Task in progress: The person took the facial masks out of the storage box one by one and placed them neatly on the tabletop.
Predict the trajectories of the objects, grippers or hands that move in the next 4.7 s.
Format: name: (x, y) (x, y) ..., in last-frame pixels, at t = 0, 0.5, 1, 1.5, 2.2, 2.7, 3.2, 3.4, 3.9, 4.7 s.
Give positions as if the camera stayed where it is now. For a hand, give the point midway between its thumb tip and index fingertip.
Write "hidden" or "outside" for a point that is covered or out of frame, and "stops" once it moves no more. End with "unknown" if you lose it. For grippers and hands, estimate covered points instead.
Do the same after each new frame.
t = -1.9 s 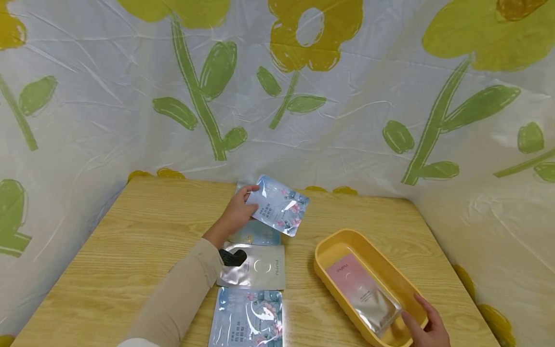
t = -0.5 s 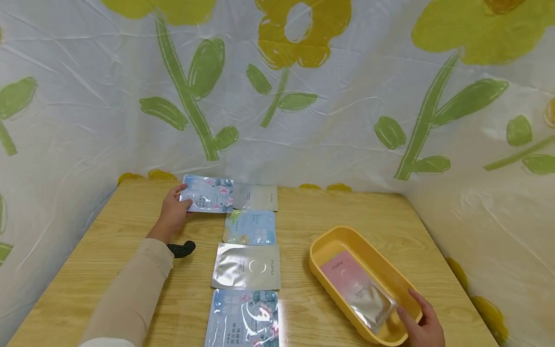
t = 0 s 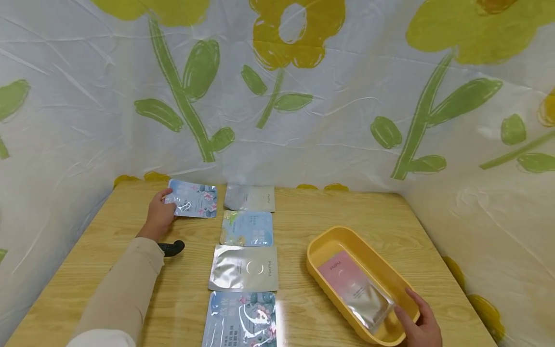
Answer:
light blue floral mask packet: (192, 199) (194, 198) (198, 196) stops
left hand: (180, 197) (192, 200) (196, 203) (200, 203) (207, 194) (235, 183) (274, 190) (288, 194) (322, 211) (359, 250)

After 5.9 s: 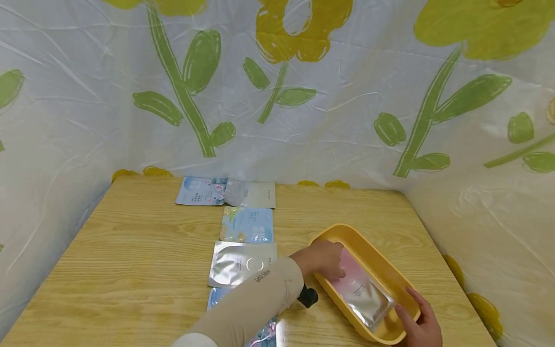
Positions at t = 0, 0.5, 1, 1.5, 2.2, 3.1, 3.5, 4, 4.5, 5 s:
pink and silver mask packet: (356, 287) (355, 288) (355, 288) (360, 292) (359, 289) (353, 279) (353, 268) (343, 240) (322, 220) (291, 211)
left hand: (352, 263) (349, 266) (349, 266) (354, 261) (355, 263) (353, 260) (351, 246) (337, 222) (313, 205) (284, 199)

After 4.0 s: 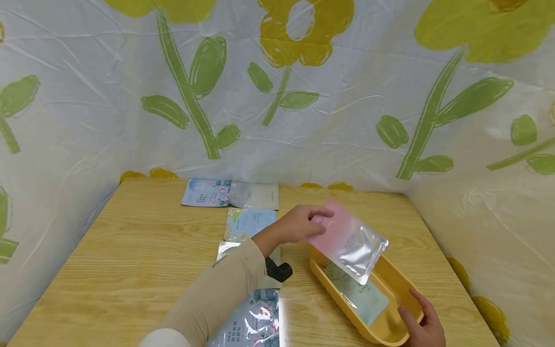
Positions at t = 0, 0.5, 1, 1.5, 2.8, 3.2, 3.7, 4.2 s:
pink and silver mask packet: (346, 241) (324, 220) (294, 212) (267, 209) (223, 216) (208, 218) (195, 221) (193, 222)
left hand: (339, 223) (316, 206) (287, 200) (262, 199) (216, 207) (202, 210) (188, 214) (187, 216)

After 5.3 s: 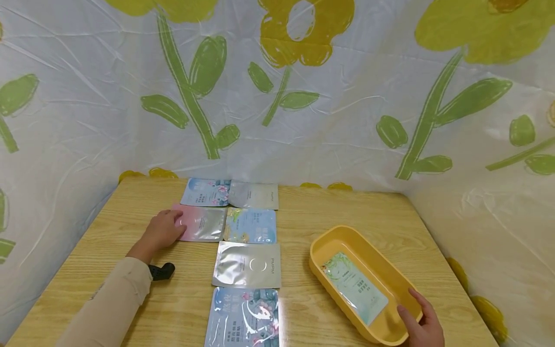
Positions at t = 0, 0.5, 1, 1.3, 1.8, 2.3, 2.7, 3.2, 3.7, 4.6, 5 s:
left hand: (192, 220) (193, 220) (196, 215) (229, 211) (288, 218) (331, 231) (344, 243) (354, 258) (348, 276) (345, 281) (346, 282)

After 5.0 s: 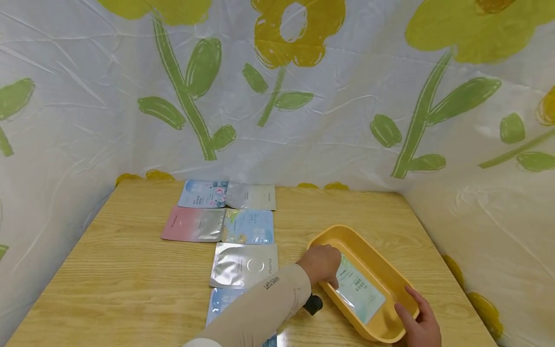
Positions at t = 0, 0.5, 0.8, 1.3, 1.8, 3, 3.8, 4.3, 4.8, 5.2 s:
pale green mask packet: (353, 286) (353, 286) (355, 287) (357, 292) (363, 297) (360, 296) (361, 282) (341, 259) (311, 242) (277, 232)
left hand: (343, 280) (343, 283) (345, 283) (347, 280) (352, 276) (366, 279) (362, 266) (340, 240) (309, 227) (276, 220)

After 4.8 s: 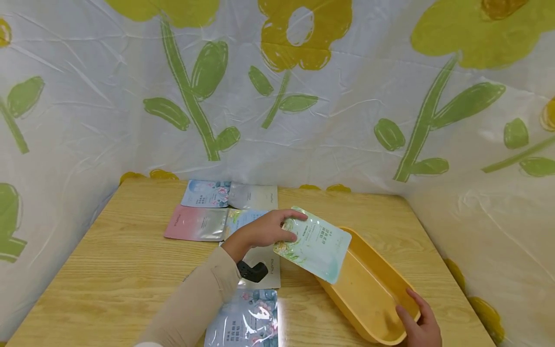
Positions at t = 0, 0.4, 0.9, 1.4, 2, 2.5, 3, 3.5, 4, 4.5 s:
pale green mask packet: (313, 244) (280, 233) (245, 229) (216, 230) (189, 243) (179, 254) (182, 258) (185, 258) stops
left hand: (312, 229) (279, 221) (242, 219) (213, 222) (186, 233) (178, 245) (180, 249) (184, 251) (187, 252) (189, 252)

